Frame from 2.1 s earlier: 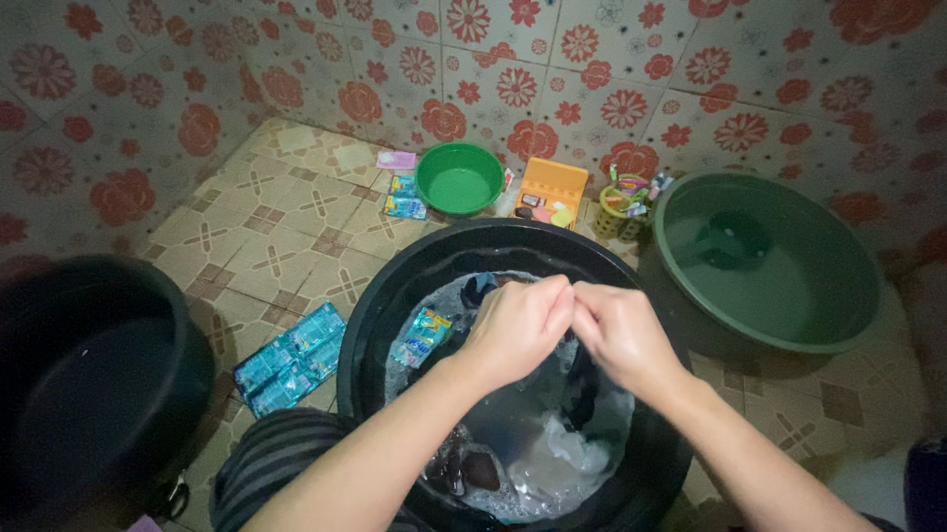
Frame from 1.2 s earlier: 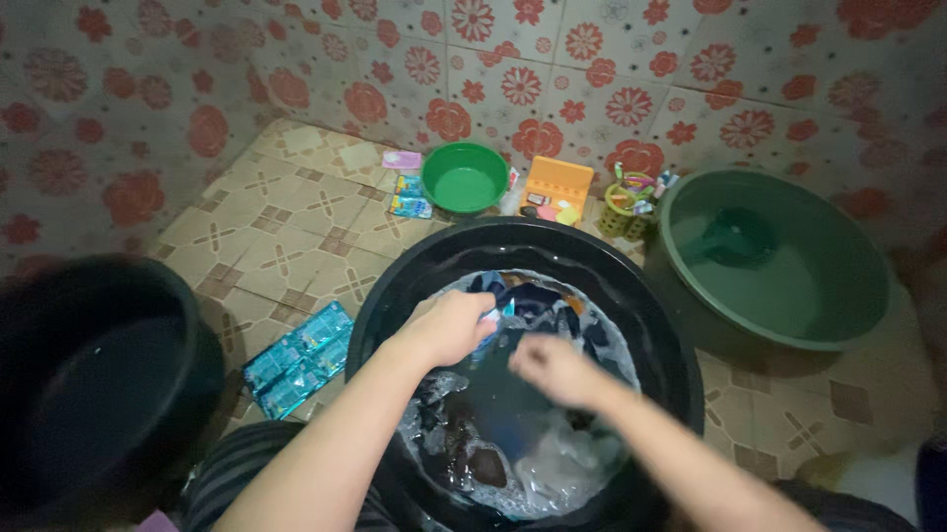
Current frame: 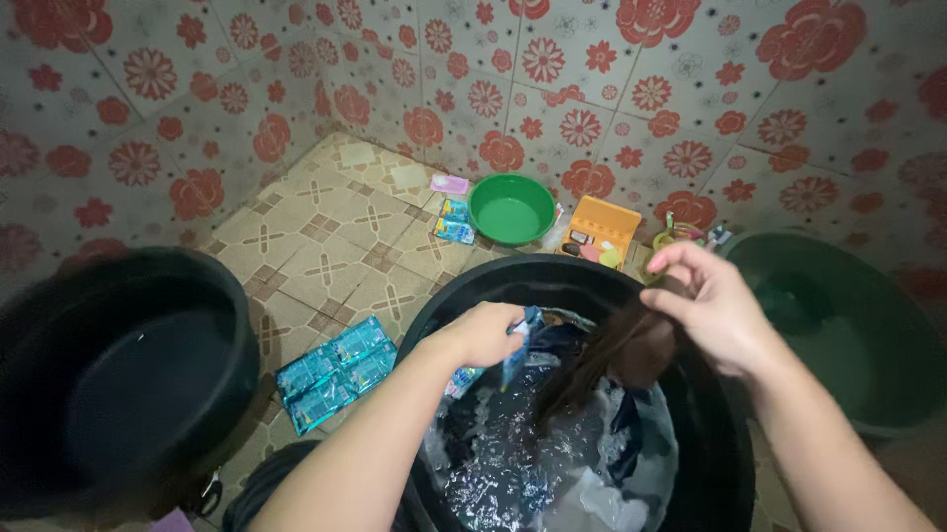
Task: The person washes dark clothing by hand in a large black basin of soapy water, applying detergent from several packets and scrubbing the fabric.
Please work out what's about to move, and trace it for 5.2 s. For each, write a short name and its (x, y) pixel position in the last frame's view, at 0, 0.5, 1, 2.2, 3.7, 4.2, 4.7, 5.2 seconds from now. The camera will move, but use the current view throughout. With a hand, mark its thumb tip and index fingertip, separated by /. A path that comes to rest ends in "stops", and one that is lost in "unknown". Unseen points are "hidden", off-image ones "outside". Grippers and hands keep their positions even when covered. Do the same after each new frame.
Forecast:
blue detergent sachet: (519, 340) (593, 356) (591, 305) (605, 333) (613, 317) (608, 321) stops
left hand: (522, 340)/(516, 335) (580, 314)/(577, 308) (584, 298)/(579, 294) (587, 294)/(593, 297) (601, 303)/(604, 325) (599, 296)/(599, 295) (599, 292)/(599, 292) (594, 283)/(601, 296)
right hand: (647, 299)/(654, 278) (608, 325)/(605, 310) (634, 300)/(623, 298) (596, 316)/(586, 291) (614, 304)/(602, 281) (614, 310)/(604, 288) (633, 277)/(607, 289) (607, 299)/(597, 285)

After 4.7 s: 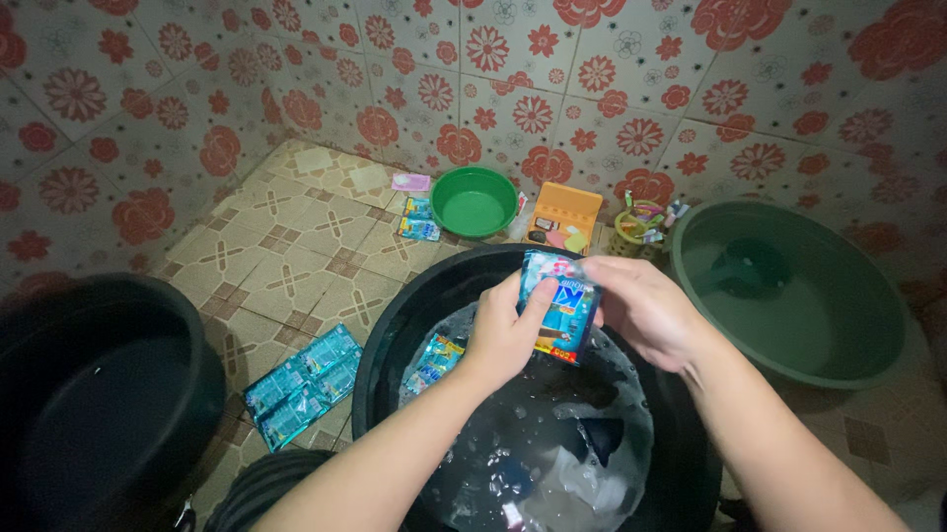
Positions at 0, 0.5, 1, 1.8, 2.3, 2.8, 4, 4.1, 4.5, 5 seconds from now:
blue detergent sachet: (559, 306) (556, 311) (560, 322) (429, 325) (426, 316) (436, 330) stops
brown garment: hidden hidden hidden hidden hidden (577, 307) (564, 295) (549, 303) (569, 311) (588, 382)
left hand: (554, 282)/(557, 281) (549, 273)/(560, 285) (552, 279)/(548, 285) (424, 320)/(411, 298) (456, 331)/(459, 313) (555, 294)/(548, 288) (529, 277)/(541, 283) (523, 282)/(548, 289) (542, 281)/(566, 294) (570, 297)/(585, 310)
right hand: (589, 263)/(565, 277) (564, 288)/(555, 274) (559, 284)/(555, 281) (585, 361)/(576, 362) (572, 367)/(575, 374) (631, 257)/(615, 258) (559, 292)/(570, 288) (541, 311)/(554, 307) (554, 301)/(563, 296) (589, 272)/(591, 288)

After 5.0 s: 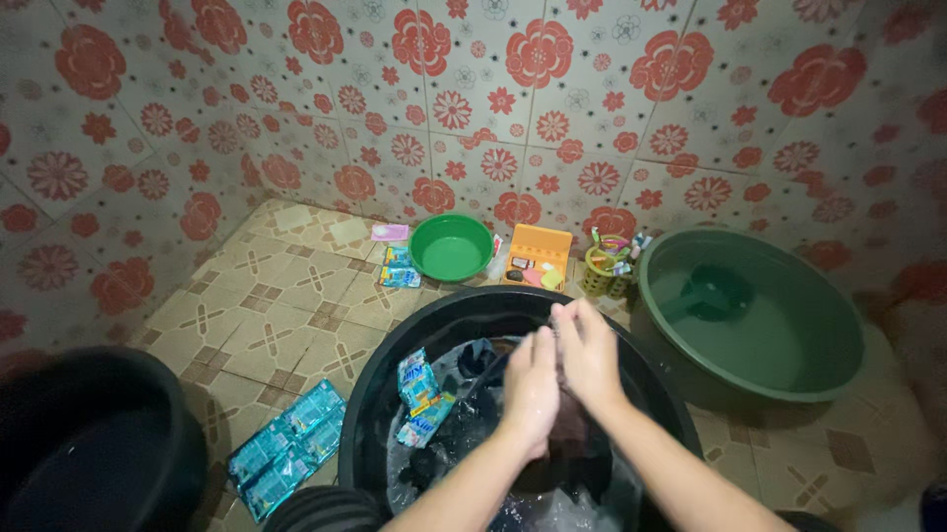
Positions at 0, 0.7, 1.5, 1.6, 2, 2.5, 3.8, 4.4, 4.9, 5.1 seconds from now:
brown garment: (564, 417) (573, 412) (526, 354) (542, 373) (566, 375) (558, 349) (517, 350) (555, 395) (528, 407) (531, 392)
left hand: (539, 335)/(555, 346) (545, 343)/(555, 354) (501, 304)/(521, 318) (520, 318)/(541, 328) (541, 334)/(560, 343) (535, 323)/(531, 323) (493, 299)/(501, 307) (530, 339)/(548, 359) (525, 323)/(536, 328) (503, 318)/(503, 314)
right hand: (553, 311)/(558, 325) (552, 314)/(566, 332) (530, 353)/(540, 351) (539, 334)/(549, 339) (561, 320)/(570, 324) (553, 292)/(551, 276) (535, 344)/(531, 285) (547, 307)/(548, 327) (541, 359)/(528, 307) (538, 318)/(527, 299)

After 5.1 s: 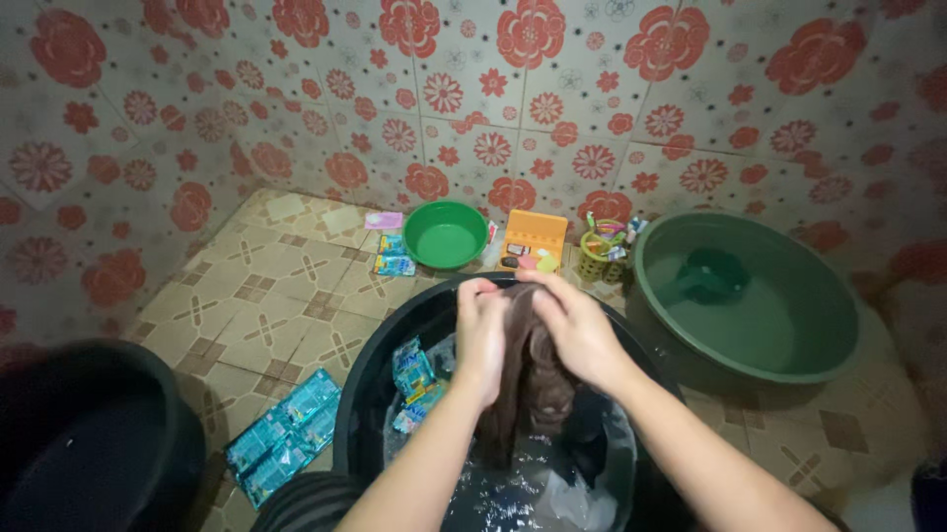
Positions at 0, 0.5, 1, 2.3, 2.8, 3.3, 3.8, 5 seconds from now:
brown garment: (528, 375) (552, 386) (540, 378) (533, 397) (535, 377) (516, 324) (540, 387) (533, 358)
left hand: (501, 301)/(500, 297) (522, 312)/(541, 325) (507, 305)/(528, 315) (512, 308)/(534, 312) (507, 278)/(506, 295) (491, 291)/(513, 304) (512, 323)/(532, 324) (500, 316)/(504, 293)
right hand: (536, 301)/(525, 282) (544, 295)/(550, 321) (529, 323)/(549, 343) (534, 318)/(545, 319) (553, 356)/(518, 317) (507, 325)/(529, 324) (525, 298)/(546, 310) (575, 317)/(575, 296)

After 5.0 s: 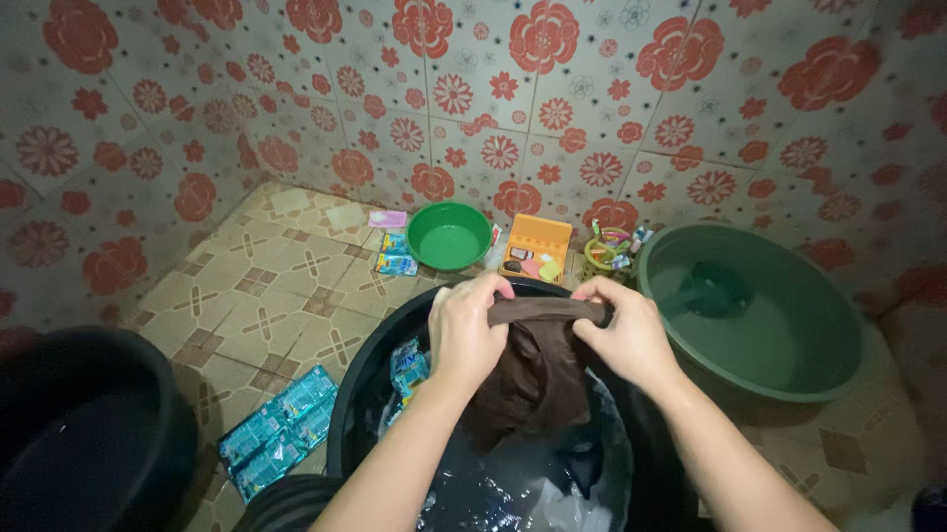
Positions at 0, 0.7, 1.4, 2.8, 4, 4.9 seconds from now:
brown garment: (536, 366) (506, 438) (529, 363) (536, 414) (583, 319) (595, 351)
left hand: (503, 323)/(508, 300) (505, 481)/(498, 463) (512, 302)/(520, 300) (529, 312)/(543, 326) (519, 336)/(563, 388) (569, 315)/(598, 349)
right hand: (578, 327)/(580, 305) (530, 447)/(530, 441) (541, 323)/(534, 323) (548, 309)/(552, 329) (620, 259)/(582, 263) (580, 293)/(561, 261)

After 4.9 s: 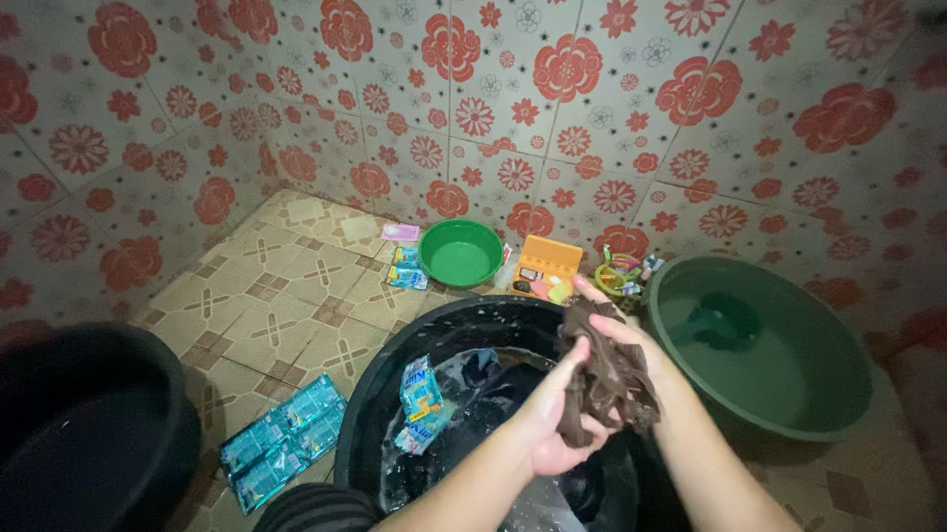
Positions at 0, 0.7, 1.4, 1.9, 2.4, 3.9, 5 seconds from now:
brown garment: (607, 377) (552, 403) (573, 363) (550, 380) (524, 404) (537, 405) (565, 370)
left hand: (582, 339)/(610, 375) (591, 427)/(572, 415) (514, 376)/(534, 333) (550, 321)/(554, 312) (491, 303)/(518, 322) (563, 344)/(553, 328) (526, 370)/(531, 376)
right hand: (595, 318)/(575, 286) (533, 370)/(538, 357) (613, 300)/(602, 290) (561, 326)/(557, 302) (534, 343)/(540, 357) (559, 357)/(546, 338) (613, 299)/(566, 292)

